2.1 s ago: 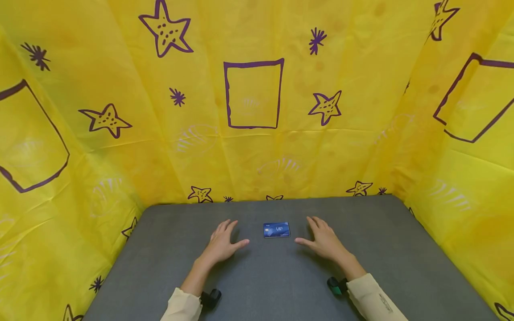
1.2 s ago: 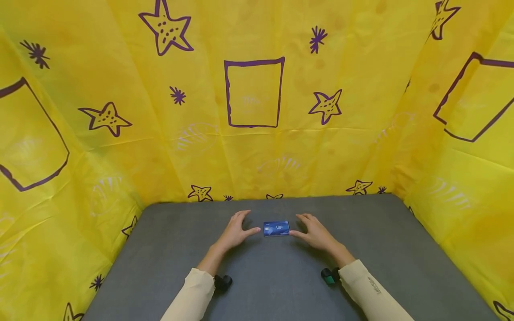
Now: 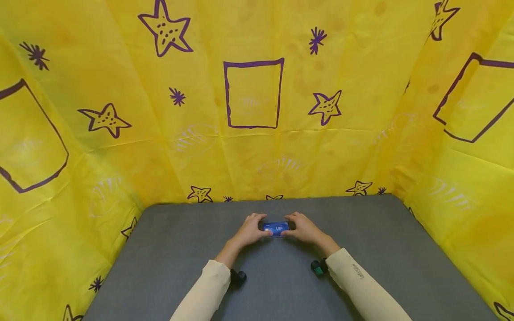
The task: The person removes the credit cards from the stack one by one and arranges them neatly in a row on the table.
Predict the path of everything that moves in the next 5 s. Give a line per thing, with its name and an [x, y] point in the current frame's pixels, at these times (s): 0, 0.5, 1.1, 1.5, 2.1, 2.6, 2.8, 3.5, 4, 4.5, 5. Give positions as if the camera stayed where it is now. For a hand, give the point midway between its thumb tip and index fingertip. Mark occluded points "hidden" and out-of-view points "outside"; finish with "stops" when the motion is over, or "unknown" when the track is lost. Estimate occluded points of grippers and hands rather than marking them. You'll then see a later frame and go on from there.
blue credit card: [276, 229] [276, 229] [276, 229] [276, 229] [275, 228] [276, 227] [275, 228] [268, 232] [251, 239] [233, 246] [216, 252]
left hand: [267, 226] [268, 230] [267, 232] [267, 232] [267, 231] [267, 229] [267, 230] [258, 235] [240, 242] [222, 249] [205, 256]
right hand: [280, 228] [279, 231] [280, 232] [279, 232] [279, 231] [280, 230] [280, 232] [272, 236] [255, 243] [237, 250] [221, 256]

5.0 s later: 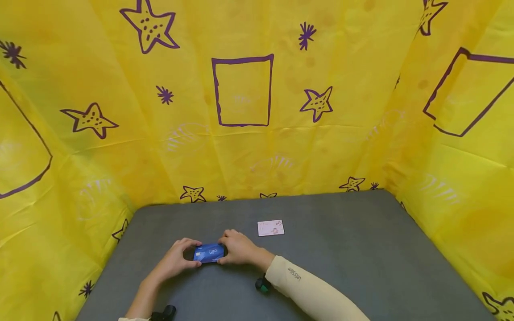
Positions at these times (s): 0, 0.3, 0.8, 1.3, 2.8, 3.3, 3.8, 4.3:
blue credit card: [209, 253] [201, 258] [187, 261] stops
left hand: [198, 257] [191, 262] [176, 266] [172, 267] [172, 267] [172, 267] [172, 267] [178, 255]
right hand: [214, 257] [206, 261] [192, 265] [187, 266] [188, 266] [188, 266] [187, 264] [194, 261]

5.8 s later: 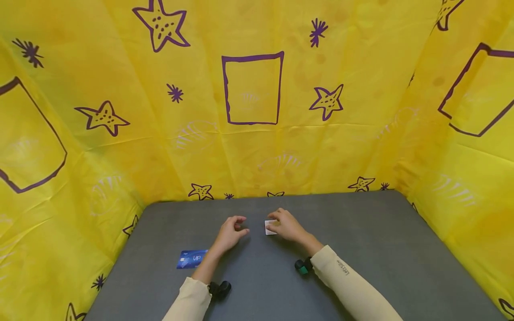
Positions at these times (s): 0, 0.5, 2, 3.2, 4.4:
pale pink card with red drawing: [275, 227] [275, 227] [277, 227] [275, 224] [255, 230]
left hand: [244, 227] [260, 225] [269, 229] [266, 227] [246, 234]
right hand: [264, 224] [277, 221] [281, 229] [278, 227] [259, 234]

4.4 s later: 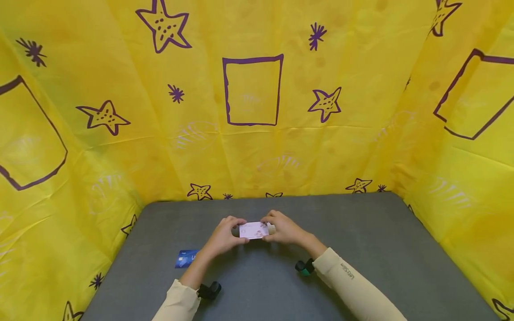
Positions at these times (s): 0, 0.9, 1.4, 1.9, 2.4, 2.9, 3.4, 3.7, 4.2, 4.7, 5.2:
pale pink card with red drawing: [254, 230] [239, 231] [235, 233] [231, 235] [226, 242] [224, 249] [222, 254] stops
left hand: [244, 234] [229, 235] [226, 237] [221, 239] [216, 246] [212, 255] [208, 260] stops
right hand: [258, 234] [243, 233] [239, 236] [234, 238] [230, 245] [228, 253] [226, 258] [225, 260] stops

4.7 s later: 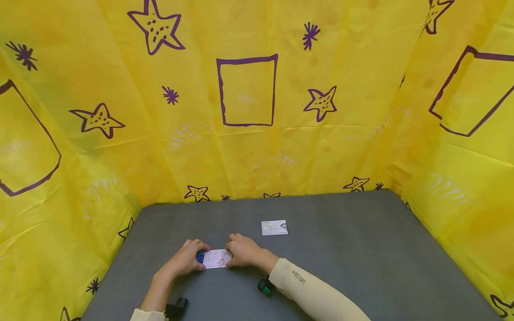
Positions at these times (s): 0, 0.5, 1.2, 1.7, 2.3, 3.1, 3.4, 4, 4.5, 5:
left hand: [203, 264] [203, 264] [203, 263] [208, 246] [230, 237] [249, 231] [256, 230] [262, 229] stops
right hand: [223, 264] [224, 265] [224, 263] [229, 253] [248, 237] [267, 228] [273, 228] [277, 229] stops

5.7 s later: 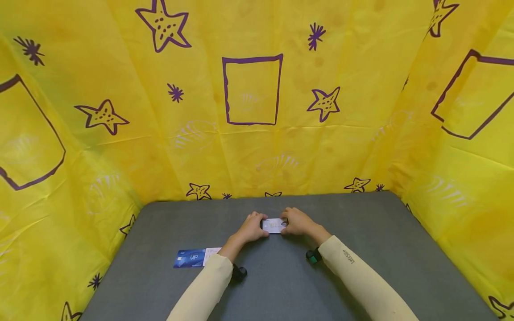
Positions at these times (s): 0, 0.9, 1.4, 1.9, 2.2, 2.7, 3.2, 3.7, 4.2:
white card with dark emblem: [275, 226] [273, 221] [267, 220] [263, 219] [261, 221] [259, 224] [257, 228] [255, 232] [254, 235]
left hand: [266, 228] [263, 224] [258, 222] [253, 222] [251, 224] [249, 227] [247, 231] [246, 235] [244, 238]
right hand: [278, 229] [276, 225] [271, 222] [267, 222] [266, 224] [263, 228] [261, 231] [259, 234] [257, 238]

